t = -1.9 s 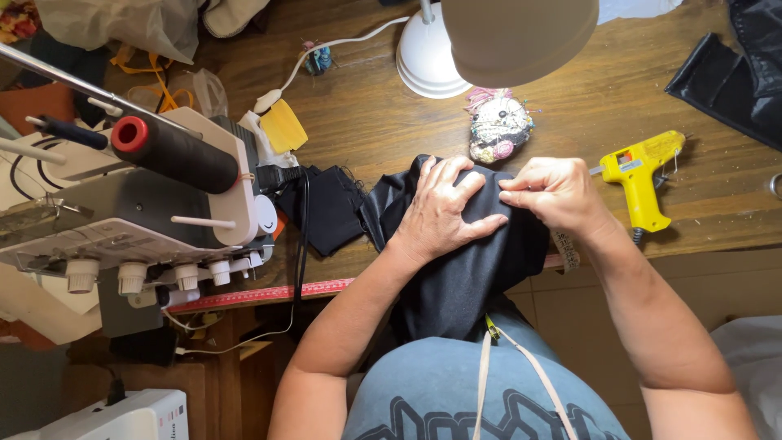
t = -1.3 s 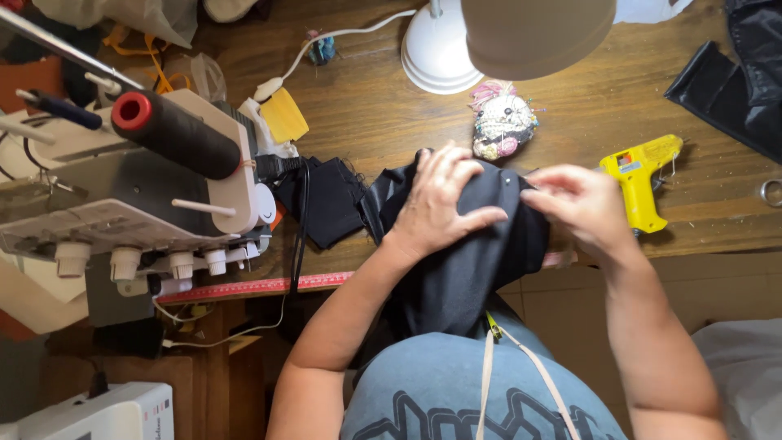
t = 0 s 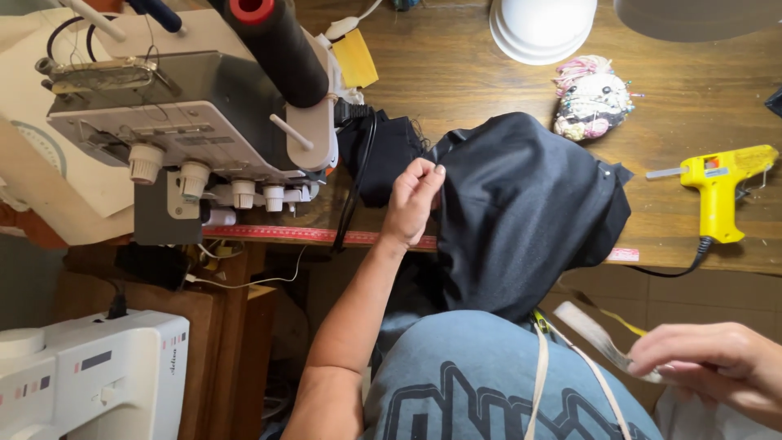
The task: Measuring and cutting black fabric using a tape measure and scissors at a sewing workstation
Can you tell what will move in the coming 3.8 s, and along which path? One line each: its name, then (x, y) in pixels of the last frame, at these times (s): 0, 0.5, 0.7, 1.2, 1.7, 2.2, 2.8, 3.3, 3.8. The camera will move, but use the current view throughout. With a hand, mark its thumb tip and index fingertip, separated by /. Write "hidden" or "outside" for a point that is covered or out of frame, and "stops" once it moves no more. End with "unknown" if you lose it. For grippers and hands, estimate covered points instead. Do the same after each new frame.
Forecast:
large black fabric piece: (519, 214) (509, 203) (512, 200) (512, 202) (510, 199) (507, 202) (506, 202) (509, 210) (517, 216)
yellow and white tape measure: (599, 339) (473, 201) (487, 220) (486, 231) (491, 224) (486, 219) (490, 218) (473, 210) (485, 225)
left hand: (443, 169)/(435, 185) (454, 200)/(433, 144) (446, 199)/(445, 155) (440, 190)/(450, 169) (428, 192)/(438, 152) (430, 190)/(435, 148) (430, 183)/(437, 152) (421, 176)/(434, 152) (421, 169)/(428, 145)
right hand: (665, 365)/(633, 379) (553, 256)/(521, 240) (515, 231)/(492, 216) (518, 248)/(528, 236) (493, 228)/(462, 217) (488, 228)/(463, 200) (489, 229)/(465, 203) (511, 248)/(512, 235) (549, 272)/(556, 274)

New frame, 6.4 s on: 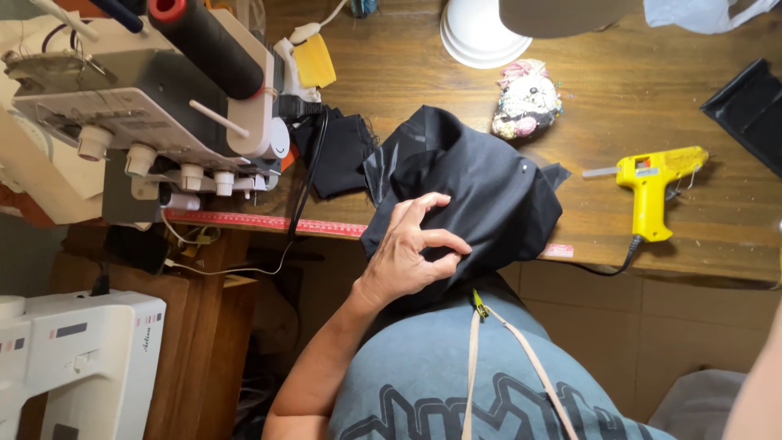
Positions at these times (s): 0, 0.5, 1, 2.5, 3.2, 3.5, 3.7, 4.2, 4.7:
large black fabric piece: (467, 196) (463, 188) (464, 192) (469, 185) (462, 183) (455, 183) stops
yellow and white tape measure: hidden hidden (705, 147) (641, 81) stops
silver sewing pin: hidden hidden hidden hidden hidden hidden (470, 223) (470, 232) (462, 248)
left hand: (459, 257)/(467, 246) (457, 257)/(465, 246) (457, 254)/(466, 240) (457, 243)/(470, 226) (452, 243)/(469, 228) (454, 248)/(455, 212) (457, 249)/(456, 211) (452, 251)/(454, 223) (452, 249)/(451, 217)

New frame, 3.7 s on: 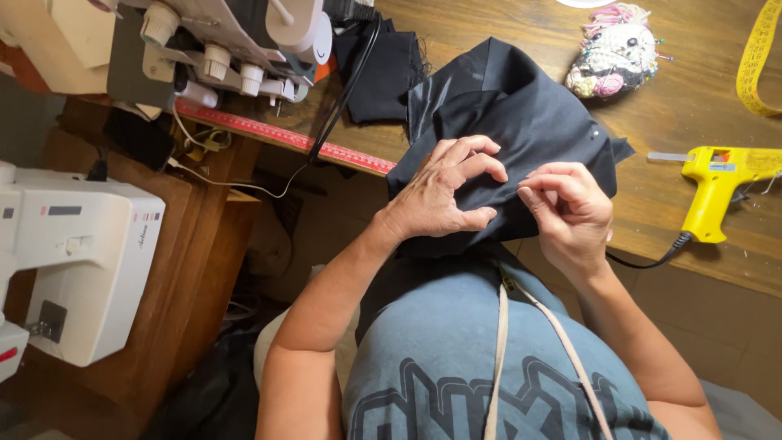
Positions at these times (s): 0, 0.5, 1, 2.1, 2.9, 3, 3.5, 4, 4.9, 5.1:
large black fabric piece: (507, 144) (506, 145) (508, 146) (501, 142) (497, 162) (496, 160) (486, 152) (519, 165) (451, 174) (455, 169)
silver sewing pin: (516, 192) (514, 202) (505, 217) (497, 211) hidden hidden hidden hidden hidden hidden
left hand: (494, 216)/(504, 175) (489, 218)/(499, 188) (490, 216)/(498, 181) (485, 215)/(489, 184) (386, 206)/(378, 200) (400, 215)/(398, 203) (412, 234)/(397, 232) (619, 300)/(627, 292) (347, 173)/(343, 171) (353, 160)/(349, 165)
right hand: (521, 185)/(526, 182) (524, 195)/(528, 195) (508, 218)/(511, 220) (494, 220)/(500, 216) (478, 241)/(495, 207) (473, 248)/(489, 205) (485, 245)/(497, 209) (559, 201)/(558, 196) (491, 228)/(491, 196) (486, 238)/(491, 197)

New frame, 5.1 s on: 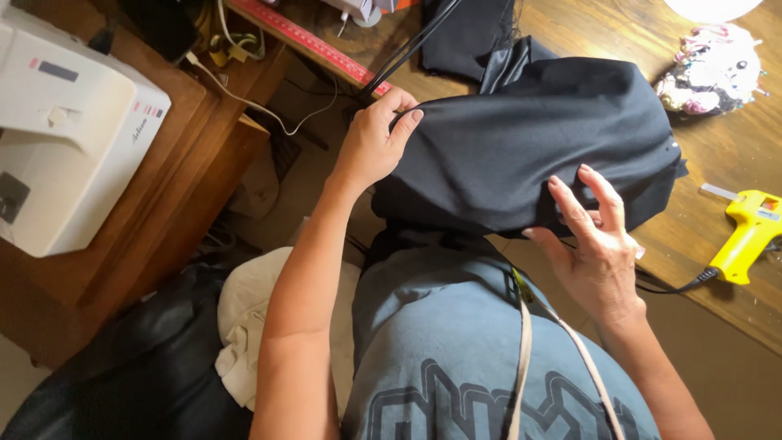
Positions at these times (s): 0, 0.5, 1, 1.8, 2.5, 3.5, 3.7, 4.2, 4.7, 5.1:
large black fabric piece: (525, 149) (531, 144) (555, 158) (558, 144) (592, 147) (586, 118) (557, 136) (568, 116) (596, 110) (608, 106)
silver sewing pin: hidden hidden (559, 213) (553, 200) (481, 194) hidden hidden hidden hidden hidden
left hand: (418, 111)/(410, 116) (424, 83)/(426, 67) (455, 133)/(460, 100) (481, 233)/(497, 179) (445, 229)/(448, 179) (465, 185)/(471, 180) (455, 190)/(458, 188) (431, 200)/(425, 203) (563, 141)/(567, 140) (552, 153)/(574, 151)
right hand: (532, 228)/(554, 187) (509, 235)/(562, 184) (499, 237)/(578, 198) (511, 218)/(586, 177) (711, 337)/(680, 264) (644, 178)/(642, 170) (622, 172)/(621, 176) (662, 174)/(683, 166) (662, 161)/(650, 155) (665, 165)/(664, 152)

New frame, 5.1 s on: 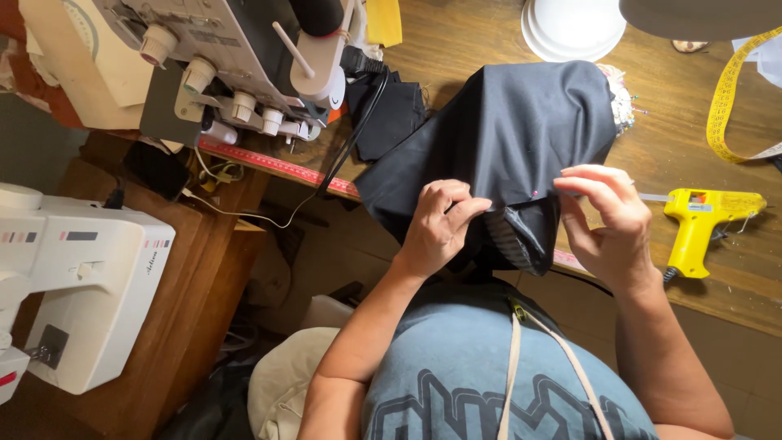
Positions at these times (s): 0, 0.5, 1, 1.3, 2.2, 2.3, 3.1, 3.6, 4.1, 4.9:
large black fabric piece: (501, 159) (500, 165) (501, 166) (497, 164) (498, 163) (498, 163) (502, 162) (505, 165) (504, 169) (526, 171)
left hand: (474, 205)/(487, 200) (491, 219)/(500, 223) (492, 230)/(500, 236) (484, 235)/(493, 240) (468, 228)/(483, 215) (472, 232)/(483, 218) (478, 223)/(494, 222) (484, 224)/(498, 227) (476, 218)/(487, 207) (453, 202)/(466, 204)
right hand: (565, 194)/(556, 185) (533, 214)/(533, 202) (499, 244)/(523, 213) (496, 242)/(517, 221) (493, 238)/(511, 225) (492, 238)/(510, 225) (495, 240)/(519, 215) (495, 239)/(512, 222) (541, 239)/(559, 227) outside

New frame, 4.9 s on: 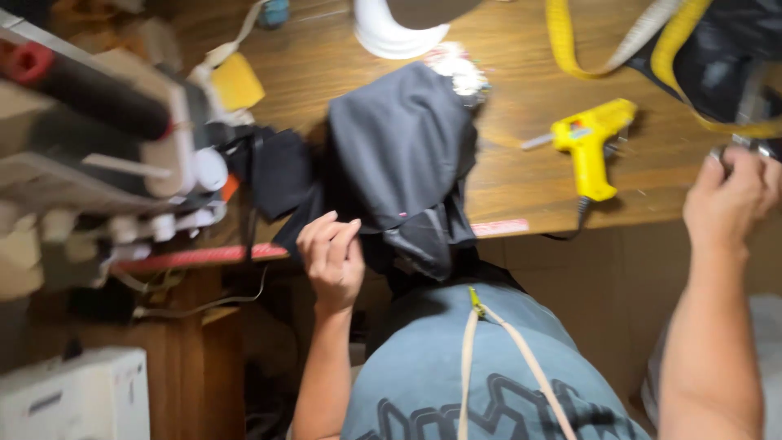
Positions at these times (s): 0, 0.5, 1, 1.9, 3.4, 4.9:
large black fabric piece: (397, 171) (387, 167) (356, 186) (330, 195) (330, 184) (324, 168)
metal scissors: (748, 132) (690, 208) (633, 283) (415, 255) (389, 239) (357, 220)
left hand: (346, 227)/(356, 225) (337, 238)/(344, 224) (333, 251)/(337, 247) (317, 254)/(324, 258) (318, 264)/(319, 260) (288, 262)/(294, 256)

